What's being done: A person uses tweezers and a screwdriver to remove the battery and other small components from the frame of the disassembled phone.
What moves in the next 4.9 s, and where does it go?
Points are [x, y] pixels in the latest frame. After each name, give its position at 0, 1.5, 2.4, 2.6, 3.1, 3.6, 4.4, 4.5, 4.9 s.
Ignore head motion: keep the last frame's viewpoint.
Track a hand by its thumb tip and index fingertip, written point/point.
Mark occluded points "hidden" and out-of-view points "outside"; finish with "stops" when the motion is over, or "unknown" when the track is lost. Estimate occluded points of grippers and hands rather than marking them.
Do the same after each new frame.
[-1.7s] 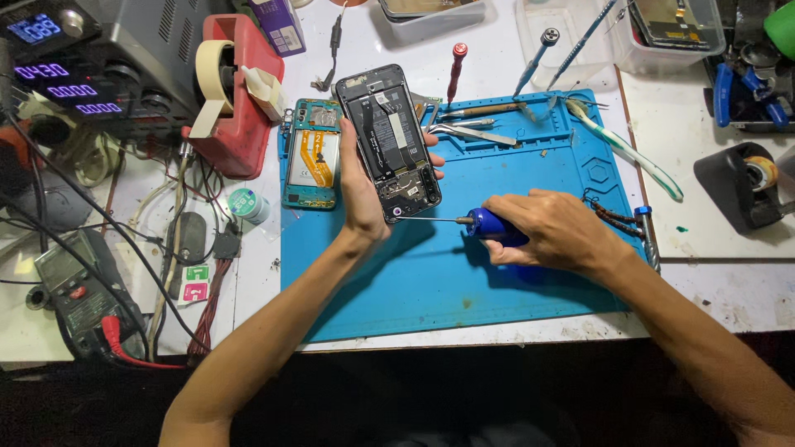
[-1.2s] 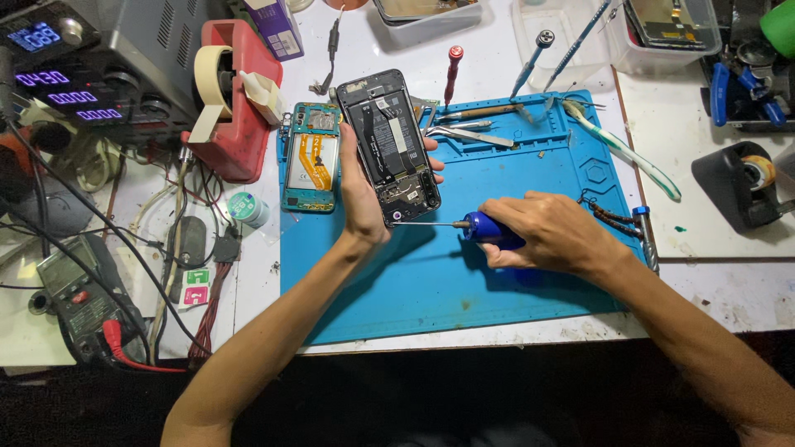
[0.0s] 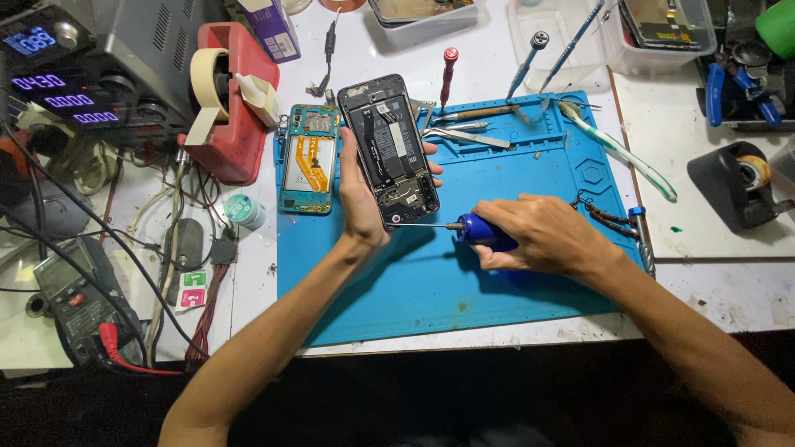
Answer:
black opened smartphone: [388, 149] [391, 155] [377, 146] [368, 143] [336, 129] [339, 132] [349, 137] stops
blue electric rotary screwdriver tool: [489, 232] [485, 232] [483, 239] [475, 245] [433, 265] [422, 260] stops
left hand: [343, 131]/[414, 134] [340, 137]/[411, 136] [325, 132]/[395, 127] [311, 131]/[383, 118] [284, 132]/[346, 102] [287, 135]/[346, 102] [305, 144]/[364, 114] [307, 145]/[366, 115] [313, 148]/[369, 119]
right hand: [475, 252]/[476, 220] [468, 251]/[474, 222] [467, 261]/[475, 232] [460, 262]/[471, 245] [413, 268]/[424, 281] [403, 262]/[413, 278] stops

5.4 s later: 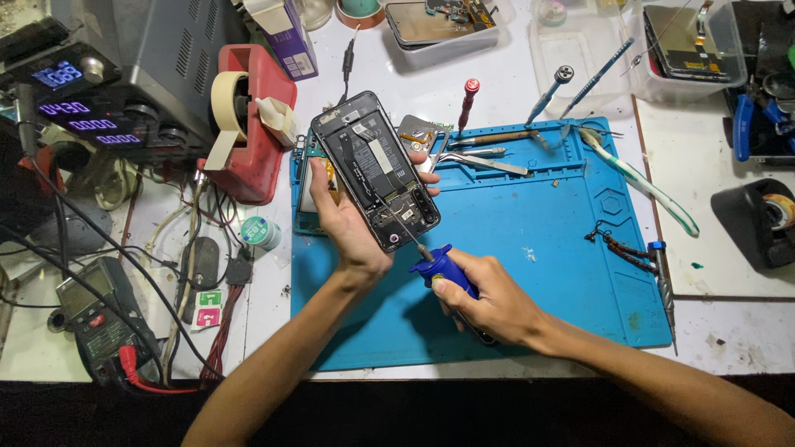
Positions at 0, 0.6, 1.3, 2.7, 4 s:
black opened smartphone: [375, 171] [365, 166] [381, 174] [393, 180] [408, 184]
left hand: [317, 166]/[386, 138] [310, 168]/[379, 134] [330, 177]/[394, 144] [343, 186]/[408, 152] [351, 187]/[425, 160]
right hand: [434, 286]/[435, 297] [426, 300]/[434, 310] [424, 297]/[432, 307] [421, 293]/[427, 303] [430, 282]/[434, 297]

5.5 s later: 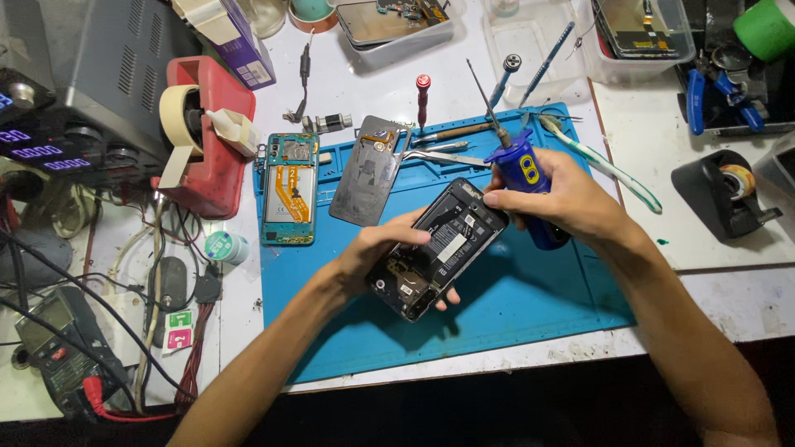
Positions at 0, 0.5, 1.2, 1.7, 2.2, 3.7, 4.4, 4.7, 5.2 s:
black opened smartphone: [439, 248] [445, 261] [450, 269] stops
blue electric rotary screwdriver tool: [527, 179] [522, 199] [564, 156] [538, 213] [545, 236] [594, 210] [535, 204] [539, 203] [540, 186]
left hand: [425, 243]/[471, 219] [459, 249]/[454, 251] [446, 250]/[455, 235] [436, 234]/[417, 220] [450, 240]/[439, 234] [431, 250]/[424, 255] [336, 146]/[320, 154] [357, 173]/[364, 154] [460, 289]/[456, 217]
right hand: [488, 202]/[494, 187] [486, 228]/[484, 208] [531, 185]/[542, 151] [513, 245]/[518, 228] [525, 268]/[522, 256] [577, 239]/[573, 235] [511, 233]/[516, 224] [512, 228]/[535, 225] [515, 211]/[514, 188]

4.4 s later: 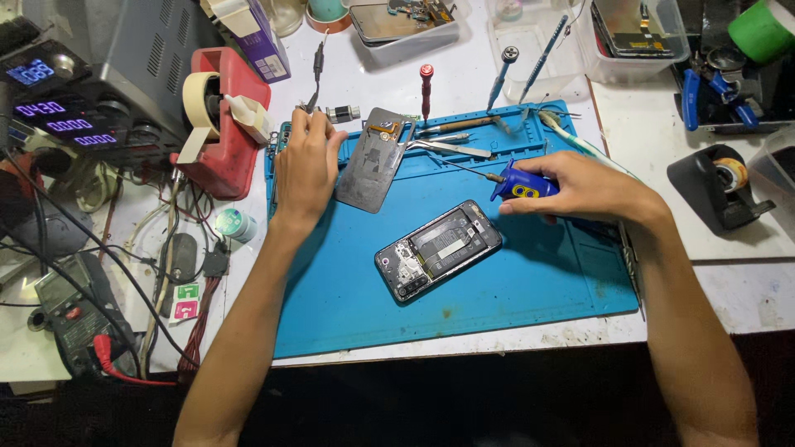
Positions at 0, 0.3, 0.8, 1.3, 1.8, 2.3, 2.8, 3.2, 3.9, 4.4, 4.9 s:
black opened smartphone: [439, 251] [439, 251] [443, 250] [448, 251] [415, 209] [391, 195] [386, 197] [401, 217] [401, 220] [401, 218] [393, 203]
blue electric rotary screwdriver tool: [532, 189] [535, 187] [537, 172] [536, 162] [521, 159] [508, 174] [502, 178] [490, 188] [486, 202] [488, 197] [499, 184]
left hand: [343, 131]/[329, 138] [362, 156]/[370, 138] [457, 268]/[455, 200] [469, 271]/[450, 225] [415, 180]/[428, 156] [377, 162]/[426, 152] [379, 168]/[428, 161] [397, 188]/[445, 183] [372, 148]/[442, 160] [374, 148]/[441, 157] [363, 141]/[416, 135]
right hand: [507, 215]/[513, 209] [508, 211]/[531, 209] [512, 195]/[513, 176] [513, 178]/[510, 162] [498, 172]/[495, 156] [490, 189]/[491, 172] [480, 192]/[486, 169] [471, 200]/[472, 176] [465, 216]/[466, 189] [468, 212]/[470, 184] [479, 194]/[483, 173]

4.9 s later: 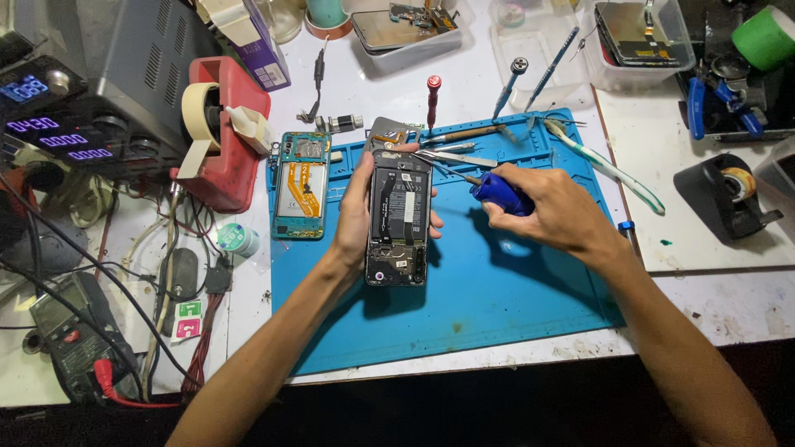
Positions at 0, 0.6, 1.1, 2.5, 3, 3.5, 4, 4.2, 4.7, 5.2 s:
black opened smartphone: [399, 217] [396, 213] [402, 220] [387, 196] [440, 167] [458, 176] [446, 233] [414, 199] stops
blue electric rotary screwdriver tool: [506, 196] [505, 192] [499, 197] [477, 222] [546, 163] [562, 158] [533, 174] [513, 193] [489, 220] [484, 234]
left hand: [368, 155]/[421, 148] [359, 151]/[414, 140] [372, 156]/[430, 149] [394, 169]/[405, 165] [429, 218]/[429, 162] [385, 170]/[438, 182] [406, 184]/[473, 207] [378, 161]/[441, 187] [387, 165]/[443, 191] [386, 163]/[436, 183]
right hand: [486, 207]/[488, 185] [485, 206]/[489, 182] [481, 208]/[482, 185] [450, 250]/[444, 221] [510, 160]/[519, 146] [527, 148]/[537, 134] [497, 183]/[504, 168] [487, 211]/[494, 195] [472, 239]/[469, 214] [466, 254]/[460, 226]

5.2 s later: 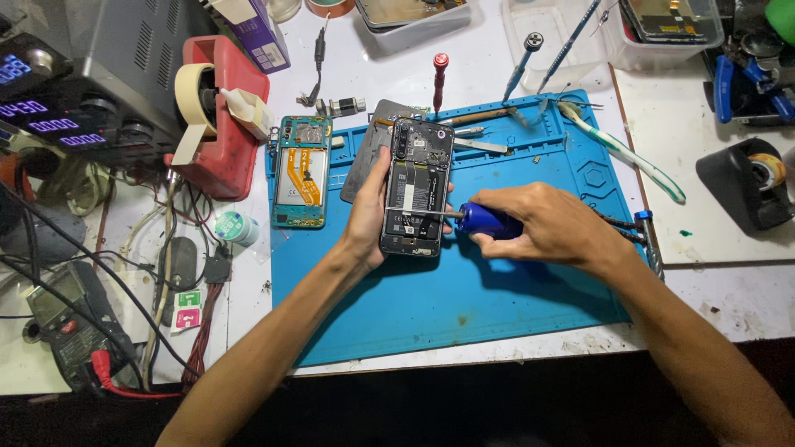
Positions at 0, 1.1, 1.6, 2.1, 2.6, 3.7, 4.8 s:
black opened smartphone: [417, 187] [394, 168] [386, 163] [387, 166] [387, 166] [404, 200] [416, 216]
blue electric rotary screwdriver tool: [492, 223] [482, 241] [485, 240] [480, 242] [484, 241] [511, 187] [529, 180]
left hand: [389, 149]/[442, 170] [354, 137]/[414, 147] [345, 137]/[406, 141] [346, 138]/[406, 141] [346, 137]/[407, 143] [360, 143]/[431, 145] [391, 152]/[444, 143]
right hand: [473, 244]/[467, 215] [469, 261]/[453, 228] [470, 259]/[459, 230] [465, 261]/[450, 228] [468, 261]/[454, 227] [487, 201]/[498, 180] [505, 197]/[513, 168]

